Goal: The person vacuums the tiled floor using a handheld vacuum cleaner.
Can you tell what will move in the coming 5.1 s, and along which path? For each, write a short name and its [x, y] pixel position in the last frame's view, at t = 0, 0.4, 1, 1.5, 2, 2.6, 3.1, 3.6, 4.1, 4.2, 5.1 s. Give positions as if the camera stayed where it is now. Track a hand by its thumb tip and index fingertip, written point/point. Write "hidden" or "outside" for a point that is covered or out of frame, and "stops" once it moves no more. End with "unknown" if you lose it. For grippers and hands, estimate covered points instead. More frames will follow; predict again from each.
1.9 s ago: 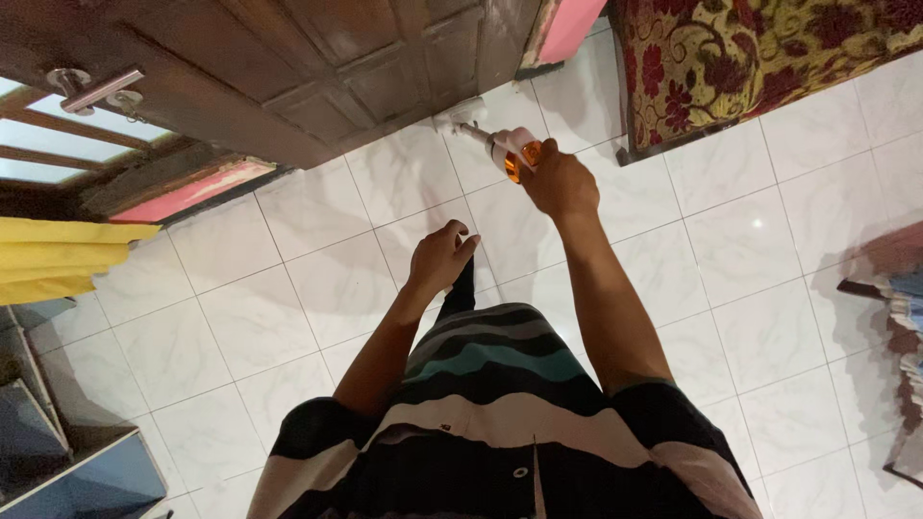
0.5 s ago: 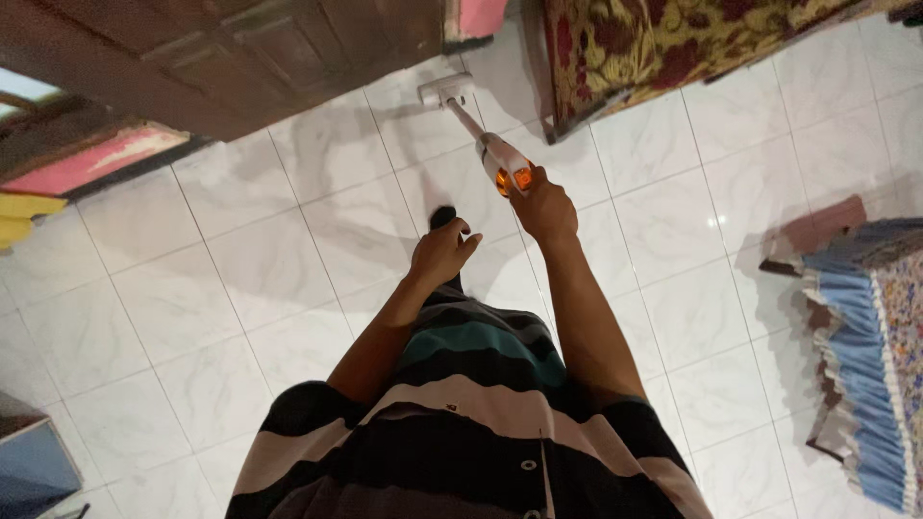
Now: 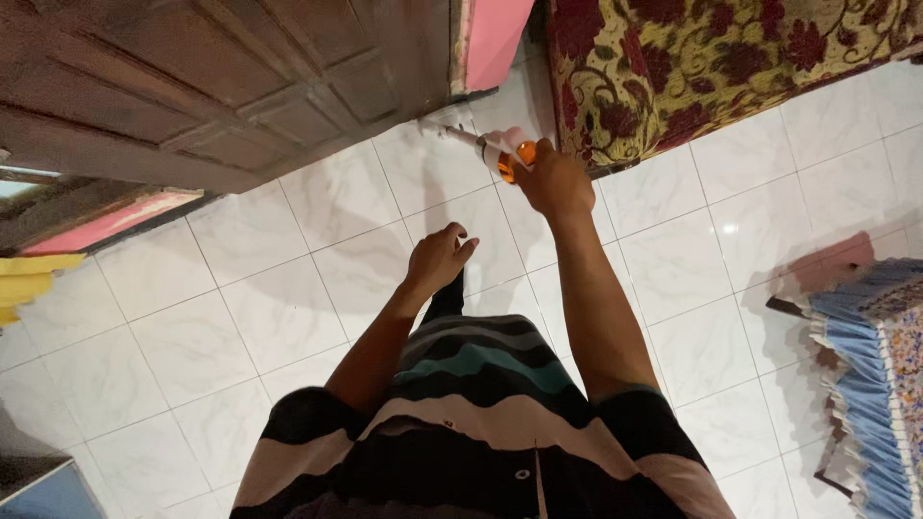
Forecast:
white and orange stick vacuum cleaner: [498, 153] [512, 196] [595, 338] [558, 217] [567, 180] [567, 140] [566, 175] [571, 356] [560, 327] [560, 345] [521, 477]
left hand: [477, 242]/[462, 237] [504, 261]/[488, 255] [569, 355]/[548, 343] [554, 296]/[535, 288] [532, 223]/[515, 217] [531, 210]/[515, 204] [517, 265]/[503, 259] [539, 393]/[523, 384] [526, 449]/[511, 434] [514, 467]/[499, 450] outside/[482, 515]
right hand: [516, 166]/[540, 157] [529, 228]/[549, 214] [607, 380]/[628, 375] [568, 259]/[589, 255] [587, 241]/[603, 228] [558, 190]/[585, 175] [562, 217]/[583, 216] [573, 404]/[598, 391] [558, 370]/[578, 362] [559, 389]/[576, 384] outside/[545, 506]

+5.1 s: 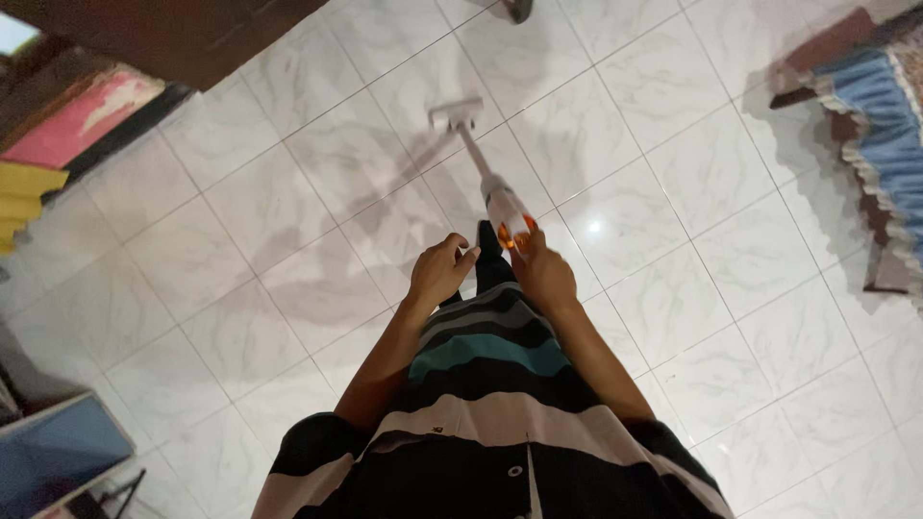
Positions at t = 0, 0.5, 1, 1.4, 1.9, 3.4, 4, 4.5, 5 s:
white and orange stick vacuum cleaner: [499, 198] [457, 74] [454, 235] [409, 253] [340, 141] [248, 203] [257, 284] [232, 391] [148, 263]
left hand: [478, 251]/[465, 247] [468, 227]/[455, 229] [438, 306]/[427, 301] [417, 317]/[409, 314] [370, 292]/[360, 292] [254, 364]/[256, 363] [241, 378]/[240, 371] [223, 426]/[227, 421] [159, 410]/[161, 410]
right hand: [511, 253]/[533, 231] [472, 122]/[489, 98] [473, 290]/[481, 276] [436, 306]/[423, 281] [362, 186]/[377, 161] [273, 241]/[289, 213] [290, 328]/[296, 305] [253, 429]/[279, 396] [172, 294]/[185, 261]

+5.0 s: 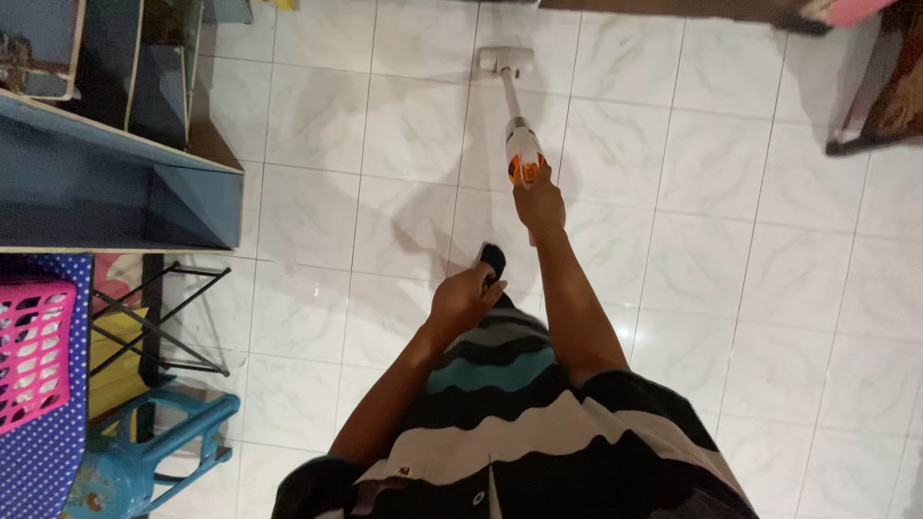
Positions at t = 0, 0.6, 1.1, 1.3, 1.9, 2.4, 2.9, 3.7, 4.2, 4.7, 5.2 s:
white and orange stick vacuum cleaner: [521, 143] [505, 160] [431, 308] [422, 272] [411, 95] [388, 165] [315, 280] [296, 68] [266, 112] [185, 251] [179, 121]
left hand: [503, 286]/[489, 284] [466, 279]/[451, 275] [413, 313]/[412, 303] [403, 300]/[398, 295] [362, 206]/[358, 205] [337, 234]/[331, 228] [287, 281]/[291, 278] [226, 199]/[228, 204] [214, 211]/[217, 210] [166, 253]/[175, 248] [117, 189]/[125, 190]
right hand: [518, 183]/[543, 163] [504, 206]/[529, 200] [432, 355]/[465, 339] [423, 319]/[452, 311] [407, 142]/[436, 123] [386, 203]/[414, 191] [316, 326]/[349, 314] [297, 108]/[326, 100] [265, 157]/[298, 150] [179, 293]/[219, 270] [181, 149]/[216, 139]

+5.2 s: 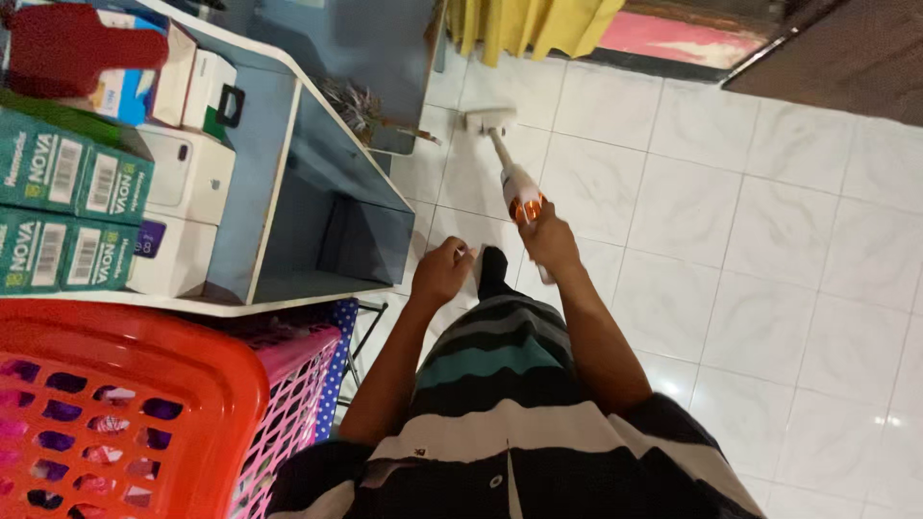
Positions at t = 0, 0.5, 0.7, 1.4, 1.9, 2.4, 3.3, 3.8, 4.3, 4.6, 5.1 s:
white and orange stick vacuum cleaner: [516, 185] [500, 109] [498, 141] [504, 321] [514, 253] [596, 377] [575, 235] [606, 169] [620, 327] [626, 358] [693, 240]
left hand: [475, 251]/[464, 248] [465, 232]/[453, 234] [467, 249]/[457, 249] [470, 347]/[461, 344] [470, 359]/[460, 356] [563, 404]/[550, 396] [557, 301]/[547, 294] [584, 223]/[580, 225] [602, 382]/[593, 376] [608, 416]/[601, 401] [659, 289]/[650, 285]
right hand: [521, 213]/[541, 204] [499, 147]/[517, 137] [498, 185]/[520, 158] [515, 360]/[542, 348] [521, 297]/[541, 280] [588, 429]/[616, 413] [632, 284]/[631, 284] [651, 376]/[644, 375] [643, 408]/[652, 395] [615, 385]/[634, 354] [723, 383]/[740, 373]

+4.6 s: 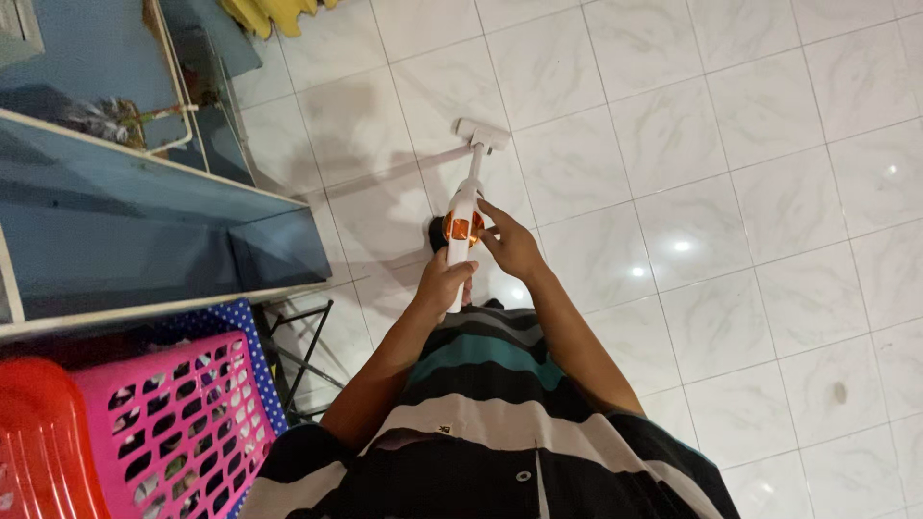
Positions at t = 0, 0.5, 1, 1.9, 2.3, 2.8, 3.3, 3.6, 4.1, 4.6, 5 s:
white and orange stick vacuum cleaner: [466, 205] [494, 71] [517, 40] [585, 74] outside outside [653, 80] [675, 28] outside outside [787, 32]
left hand: [474, 264]/[471, 257] [491, 133]/[487, 136] [512, 96]/[506, 104] [576, 131]/[568, 136] [590, 50]/[581, 58] [615, 54]/[601, 63] [650, 140]/[644, 135] [658, 92]/[648, 92] outside [735, 41]/[723, 47] [786, 85]/[770, 90]
right hand: [479, 236]/[482, 200] [561, 177]/[578, 161] [553, 182]/[564, 170] [613, 163]/[623, 148] [652, 102]/[665, 95] [663, 98]/[672, 88] [650, 112]/[660, 72] [699, 111]/[709, 88] [777, 67]/[785, 62] [783, 69]/[790, 57] [767, 91]/[769, 70]

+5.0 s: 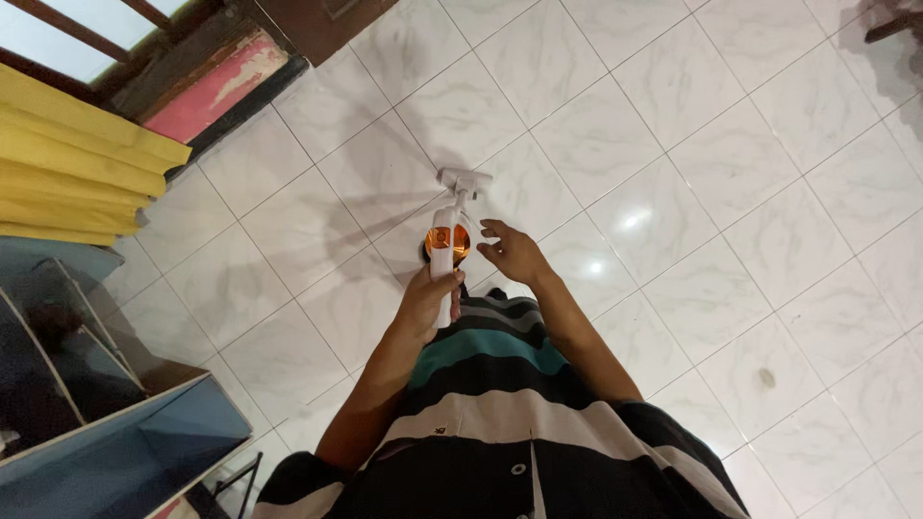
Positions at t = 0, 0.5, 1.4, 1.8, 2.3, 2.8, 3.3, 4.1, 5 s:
white and orange stick vacuum cleaner: [450, 221] [494, 98] [522, 73] [563, 121] [581, 20] outside [622, 0] outside outside
left hand: [461, 271]/[461, 268] [502, 162]/[497, 165] [528, 125]/[523, 137] [574, 180]/[565, 180] [581, 86]/[573, 93] outside [619, 53]/[610, 64] [668, 17]/[655, 31] outside
right hand: [480, 246]/[485, 219] [554, 199]/[565, 182] [560, 142]/[568, 124] [588, 170]/[591, 151] [632, 124]/[637, 113] [628, 74]/[635, 70] [655, 83]/[656, 73] [721, 76]/[720, 72] outside

